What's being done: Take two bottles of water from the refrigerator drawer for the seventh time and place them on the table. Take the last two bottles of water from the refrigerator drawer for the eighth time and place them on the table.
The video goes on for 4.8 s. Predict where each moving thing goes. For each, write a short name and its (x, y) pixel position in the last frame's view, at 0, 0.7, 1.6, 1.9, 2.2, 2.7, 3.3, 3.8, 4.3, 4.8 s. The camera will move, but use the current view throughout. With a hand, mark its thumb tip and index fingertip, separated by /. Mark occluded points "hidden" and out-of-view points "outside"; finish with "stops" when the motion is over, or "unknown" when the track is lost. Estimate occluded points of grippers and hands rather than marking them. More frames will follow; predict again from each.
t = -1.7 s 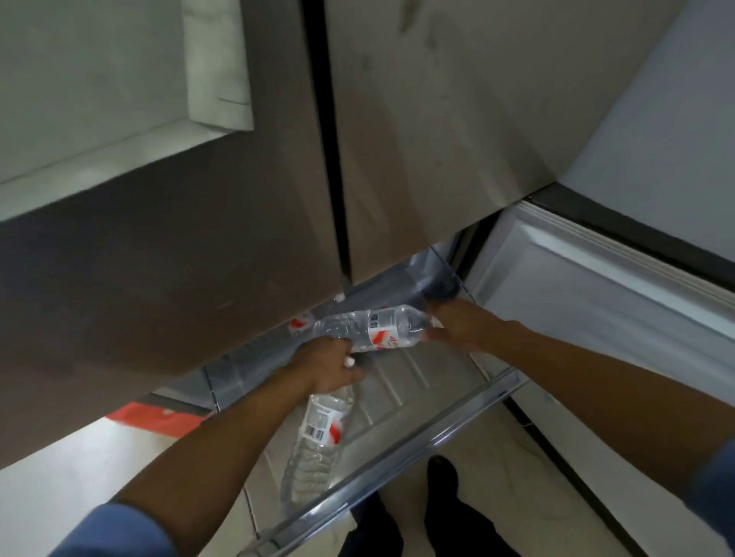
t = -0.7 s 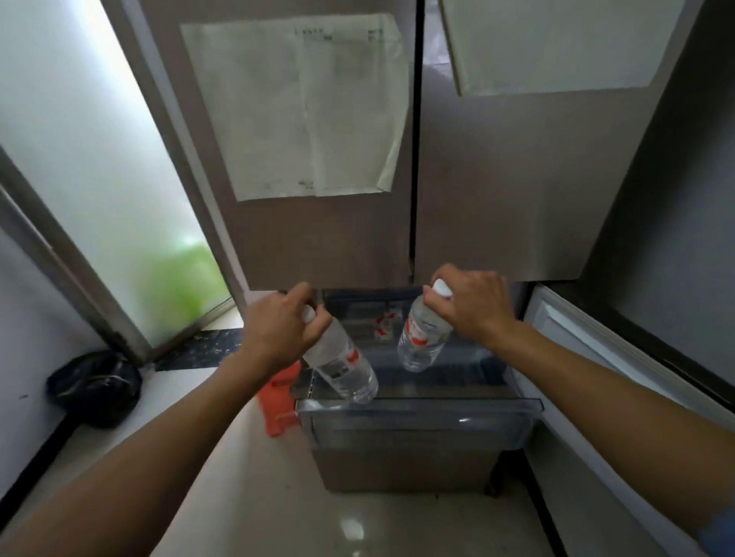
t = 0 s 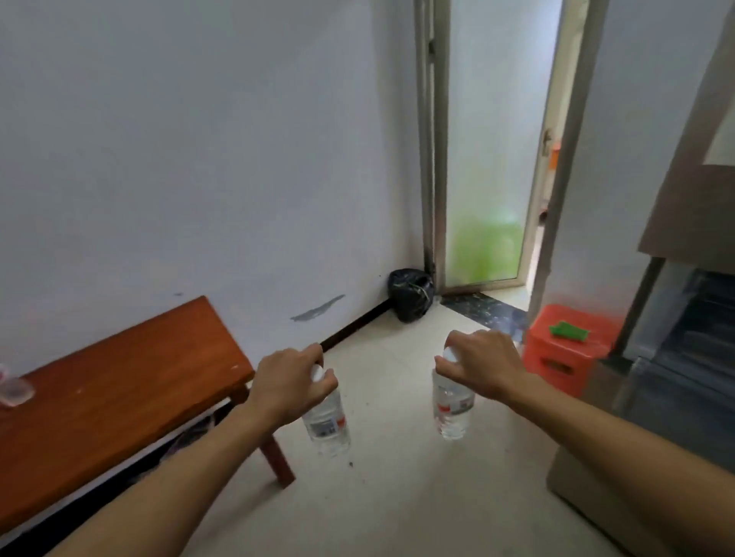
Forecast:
clear water bottle with red label: (326, 419) outside outside outside outside outside outside hidden hidden hidden
clear water bottle with red label: (452, 400) (60, 448) outside outside outside outside outside hidden hidden hidden
left hand: (336, 367)/(318, 367) outside outside outside outside outside outside (154, 432)/(163, 424) (350, 409)/(352, 401) (524, 387)/(521, 382)
right hand: (434, 353)/(447, 342) (72, 422)/(106, 409) outside outside outside outside (28, 381)/(50, 370) (196, 463)/(222, 450) (404, 474)/(431, 471) (624, 481)/(653, 485)

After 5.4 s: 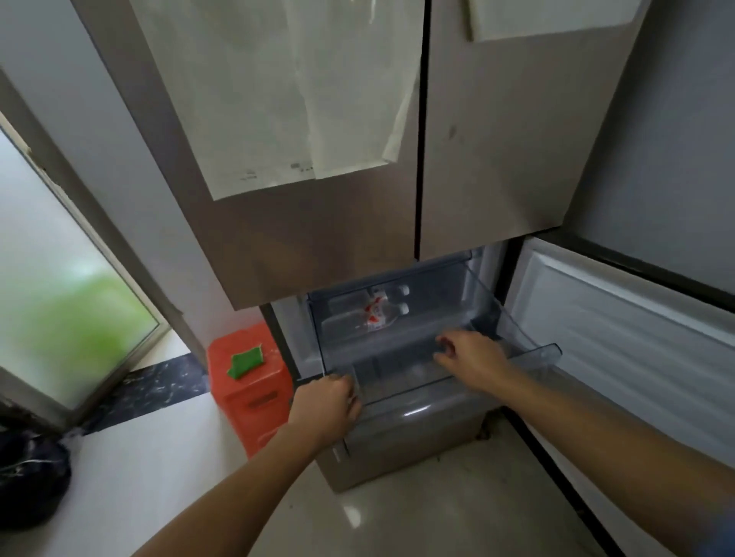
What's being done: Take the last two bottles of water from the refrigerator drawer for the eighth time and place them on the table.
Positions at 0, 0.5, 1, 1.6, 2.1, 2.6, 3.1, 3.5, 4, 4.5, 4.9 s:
clear water bottle with red label: (376, 318) (372, 315) (366, 331) (370, 341) (363, 338) (357, 324) (385, 349) (262, 467) hidden hidden hidden
clear water bottle with red label: (376, 300) (376, 300) (376, 300) (372, 300) (401, 315) (438, 309) (456, 312) (362, 375) hidden hidden hidden
left hand: (361, 394)/(349, 395) (331, 381)/(324, 381) (335, 374)/(320, 369) (383, 359)/(368, 350) (412, 378)/(394, 357) (377, 352)/(367, 343) (356, 316)/(343, 320) (195, 436)/(166, 452) unknown
right hand: (435, 355)/(440, 348) (389, 322)/(392, 302) (399, 356)/(401, 347) (395, 302)/(394, 287) (431, 343)/(435, 334) (453, 320)/(462, 310) (420, 285)/(426, 280) (310, 331)/(322, 319) unknown

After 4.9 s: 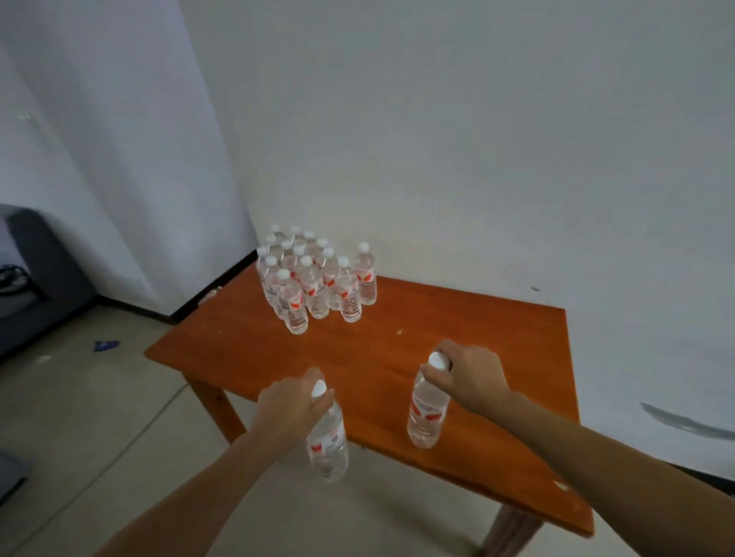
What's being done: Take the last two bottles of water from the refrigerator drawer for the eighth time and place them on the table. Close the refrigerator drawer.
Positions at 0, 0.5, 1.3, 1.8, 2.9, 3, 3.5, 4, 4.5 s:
clear water bottle with red label: (327, 438) (288, 307) (305, 276) (293, 289) hidden hidden hidden hidden hidden
clear water bottle with red label: (428, 404) (346, 291) (342, 255) (334, 251) hidden hidden hidden hidden hidden
left hand: (334, 383)/(322, 384) (303, 293)/(301, 288) (324, 271)/(327, 267) (371, 279)/(376, 277) unknown
right hand: (418, 362)/(435, 356) (358, 278)/(370, 277) (358, 258)/(369, 255) (413, 311)/(434, 311) unknown

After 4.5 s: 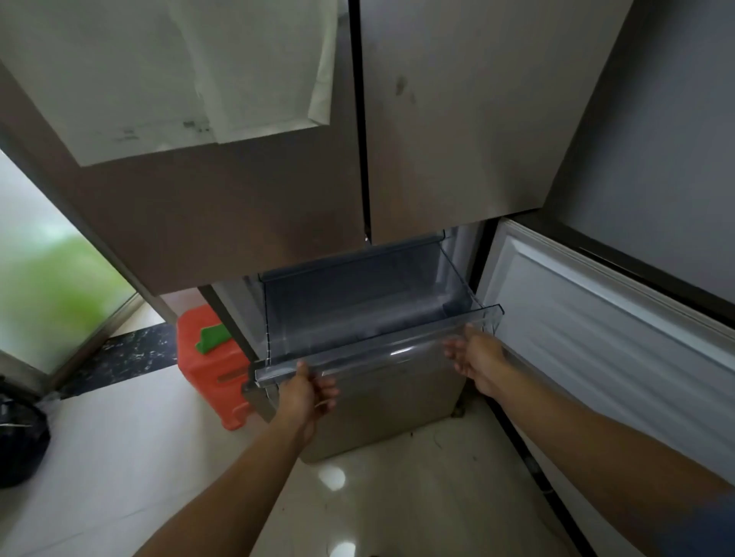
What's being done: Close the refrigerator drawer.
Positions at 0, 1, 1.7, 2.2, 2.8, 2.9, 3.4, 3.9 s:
clear plastic refrigerator drawer: (367, 322) (357, 283) (355, 286) (355, 286) (355, 286) (355, 286) (355, 286) hidden
refrigerator compartment door: (620, 339) (620, 339) (620, 339) (667, 381) (483, 407) (433, 397) (377, 329) (381, 316)
left hand: (302, 363)/(323, 374) (314, 316)/(293, 301) (381, 336)/(377, 338) (499, 408)/(488, 407) (455, 480)/(436, 499) (411, 476)/(402, 494) (197, 381)/(186, 362) (198, 308)/(128, 289)
right hand: (468, 326)/(455, 333) (418, 274)/(418, 261) (506, 277)/(504, 267) (719, 301)/(728, 313) (556, 375)/(573, 406) (508, 375)/(524, 405) (344, 352)/(358, 307) (334, 314)/(335, 271)

